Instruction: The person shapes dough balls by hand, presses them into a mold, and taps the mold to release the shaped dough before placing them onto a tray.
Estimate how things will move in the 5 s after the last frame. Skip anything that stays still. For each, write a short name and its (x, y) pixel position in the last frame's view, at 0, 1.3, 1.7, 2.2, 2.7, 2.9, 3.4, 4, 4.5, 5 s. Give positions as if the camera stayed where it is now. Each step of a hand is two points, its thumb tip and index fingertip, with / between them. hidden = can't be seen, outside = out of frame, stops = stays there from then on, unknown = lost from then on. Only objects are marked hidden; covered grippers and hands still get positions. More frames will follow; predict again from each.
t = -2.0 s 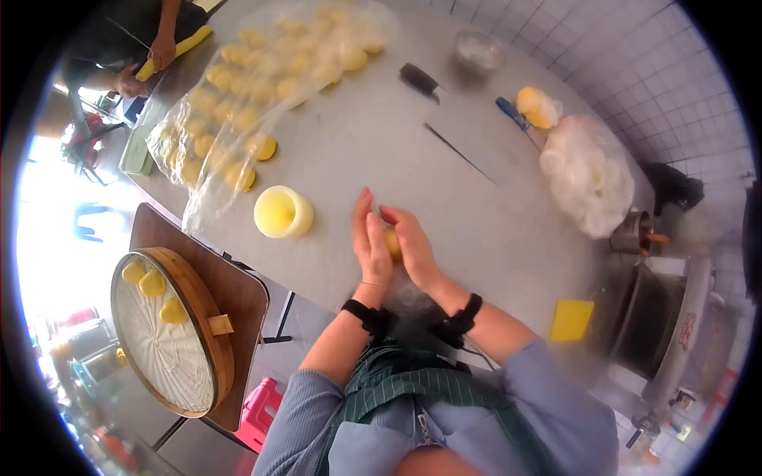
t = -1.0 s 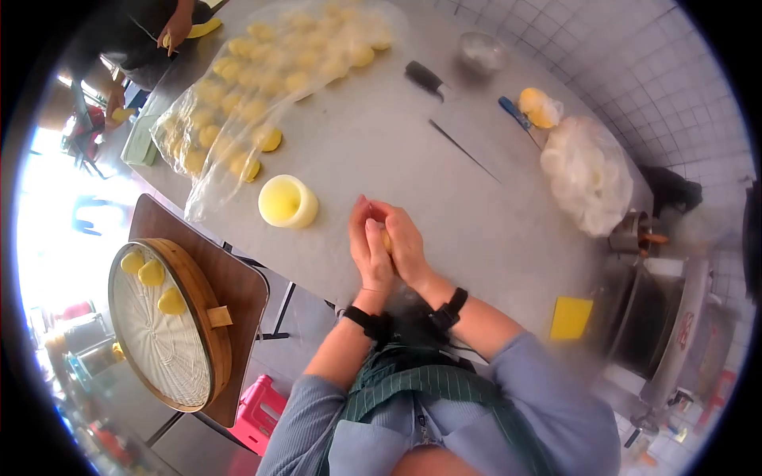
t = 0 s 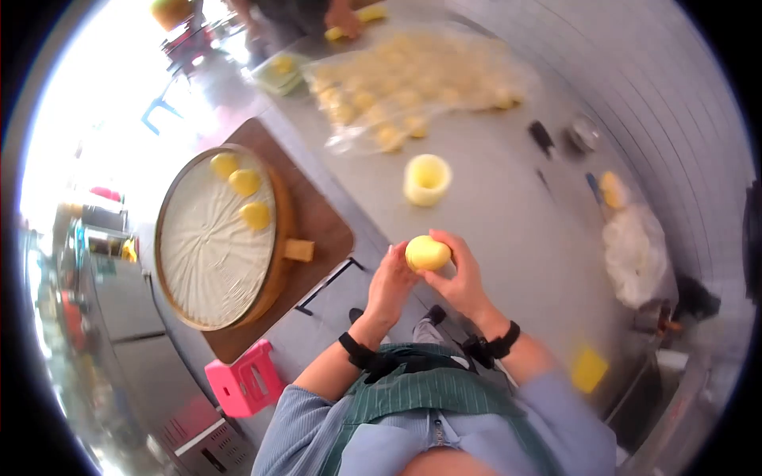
yellow dough ball: (426, 253) (183, 278) (181, 268) (183, 271) (196, 257) (187, 203) (197, 171) stops
yellow dough ball: (414, 126) (414, 126) (414, 126) (414, 126) (414, 126) (414, 126) (414, 126) (414, 126) (416, 123) (471, 157)
left hand: (390, 246)/(408, 239) (167, 275)/(172, 265) (171, 257)/(175, 246) (172, 258)/(178, 248) (188, 251)/(194, 240) (173, 262)/(184, 251) (190, 302)/(198, 293) (259, 264)/(270, 262) (397, 196)/(392, 185) (429, 191)/(418, 175)
right hand: (424, 269)/(434, 234) (171, 278)/(150, 256) (182, 275)/(155, 257) (173, 263)/(167, 250) (187, 265)/(170, 252) (186, 207)/(178, 196) (186, 165)/(184, 146) (476, 128)/(484, 126) (412, 133)/(415, 120) (466, 164)/(468, 146)

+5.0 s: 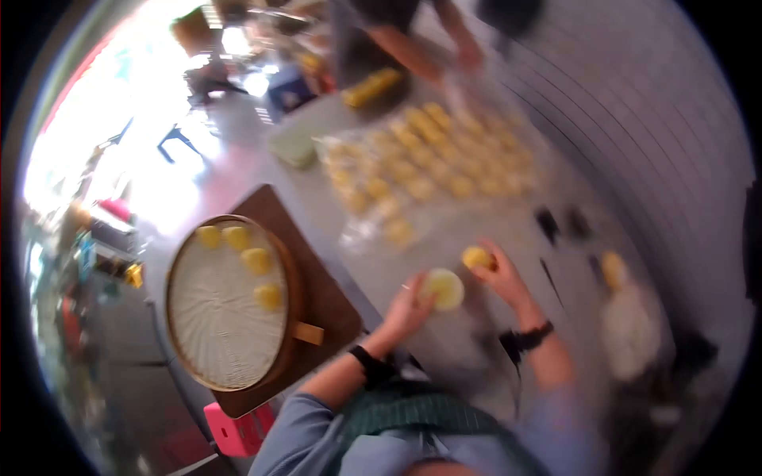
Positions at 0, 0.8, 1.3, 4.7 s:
yellow dough ball: (477, 258) (431, 306) (447, 311) (454, 314)
pale yellow cup-shaped mold: (442, 290) (446, 313) stops
left hand: (435, 294)/(426, 274) (414, 318)/(416, 293) (437, 307)/(440, 296) unknown
right hand: (472, 267)/(476, 246) (429, 323)/(436, 293) (450, 323)/(461, 306) unknown

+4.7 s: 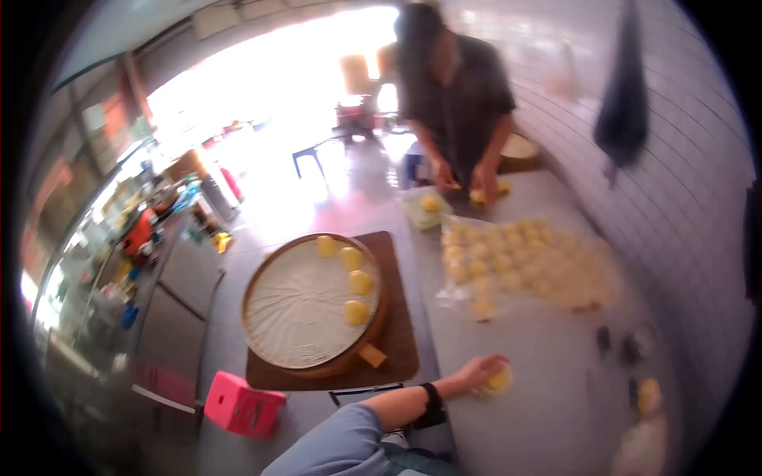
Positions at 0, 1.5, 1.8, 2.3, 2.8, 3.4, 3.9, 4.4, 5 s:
pale yellow cup-shaped mold: (497, 380) (497, 380) (497, 380) (497, 380) (500, 388) (504, 389) (503, 389) (499, 396) hidden
small white cone: hidden hidden hidden (670, 463) (518, 386) (508, 385) (504, 385) hidden hidden

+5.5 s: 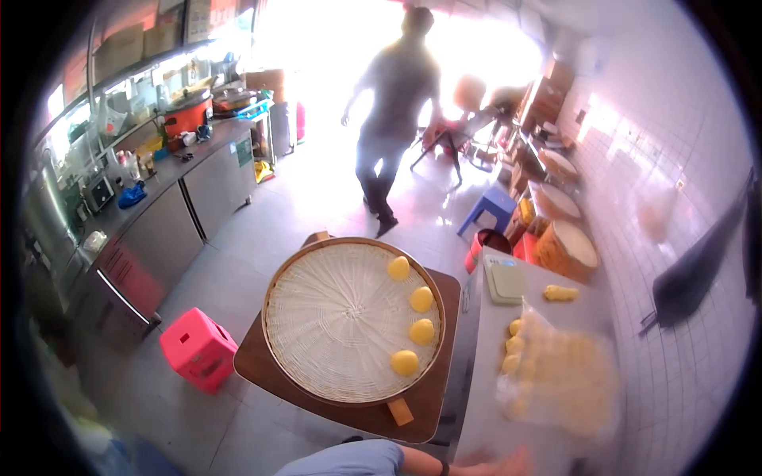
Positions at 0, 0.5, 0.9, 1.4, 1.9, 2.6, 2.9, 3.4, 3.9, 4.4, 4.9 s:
pale yellow cup-shaped mold: hidden hidden hidden hidden hidden outside outside (502, 436) (508, 433) stops
left hand: outside outside outside outside outside outside/(508, 474) outside/(500, 471) (495, 453)/(506, 421) outside/(506, 470) (507, 474)/(512, 461) outside/(506, 464)
right hand: (503, 468)/(508, 457) (493, 467)/(497, 451) (494, 466)/(501, 453) (498, 463)/(502, 453) (503, 460)/(507, 454) outside outside outside outside/(513, 471) outside/(511, 475) outside/(518, 471)

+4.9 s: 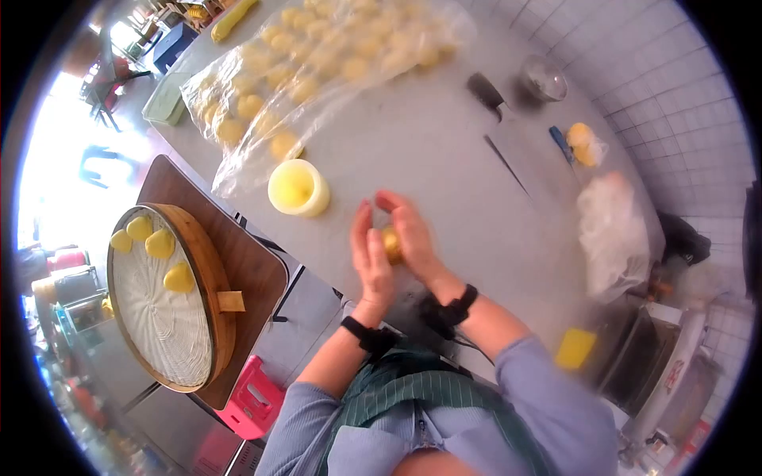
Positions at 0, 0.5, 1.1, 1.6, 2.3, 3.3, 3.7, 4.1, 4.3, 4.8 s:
yellow dough ball: (391, 244) (391, 249) (387, 250) (350, 279) (187, 372) (153, 354) (110, 281) (114, 270) stops
left hand: (371, 228)/(363, 203) (358, 225)/(354, 199) (360, 227)/(357, 205) (308, 277)/(329, 256) (168, 352)/(177, 332) (149, 345)/(152, 332) (151, 381)/(154, 364) (152, 382)/(155, 368) (144, 358)/(150, 344) (231, 224)/(240, 214)
right hand: (399, 211)/(385, 195) (408, 220)/(389, 207) (398, 224)/(379, 211) (342, 302)/(342, 258) (169, 374)/(163, 356) (151, 368)/(133, 357) (113, 286)/(104, 271) (80, 259)/(72, 235) (91, 158)/(98, 130) (335, 143)/(336, 135)

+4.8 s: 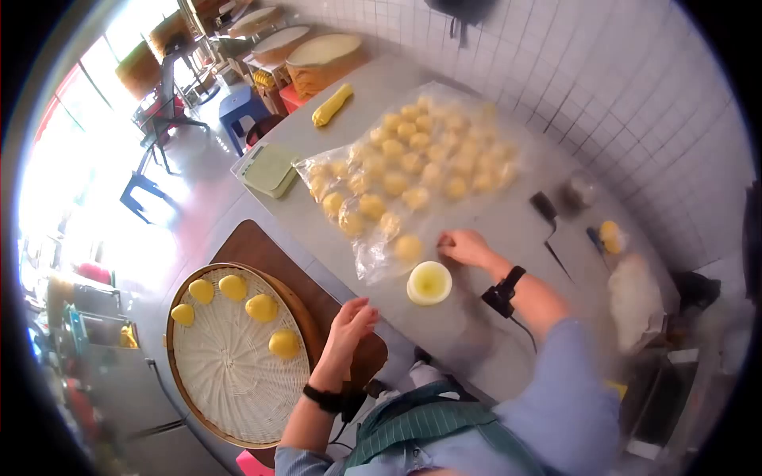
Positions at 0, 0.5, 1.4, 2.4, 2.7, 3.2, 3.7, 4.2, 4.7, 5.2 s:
yellow dough ball: (407, 248) (444, 244) (432, 302) (438, 292) (456, 303) (486, 319) stops
pale yellow cup-shaped mold: (429, 283) (429, 283) (429, 283) (429, 283) (429, 283) (429, 283) (429, 283) (488, 319) (483, 321) (482, 320)
small white cone: hidden hidden hidden hidden hidden hidden (641, 321) (609, 322) (505, 314) (498, 310)
left hand: (368, 305)/(368, 297) (397, 285)/(392, 274) (430, 299)/(428, 282) (435, 297)/(431, 290) (468, 283)/(467, 263) (513, 283)/(513, 267) (515, 283)/(515, 275) (489, 333)/(500, 310) (478, 324)/(478, 301) (477, 323)/(476, 300)
right hand: (442, 248)/(440, 240) (446, 240)/(439, 227) (439, 316)/(436, 288) (458, 301)/(459, 290) (577, 317)/(578, 310) (639, 322)/(639, 322) (635, 315)/(636, 315) (613, 327)/(616, 327) (506, 330)/(508, 327) (497, 323)/(500, 320)

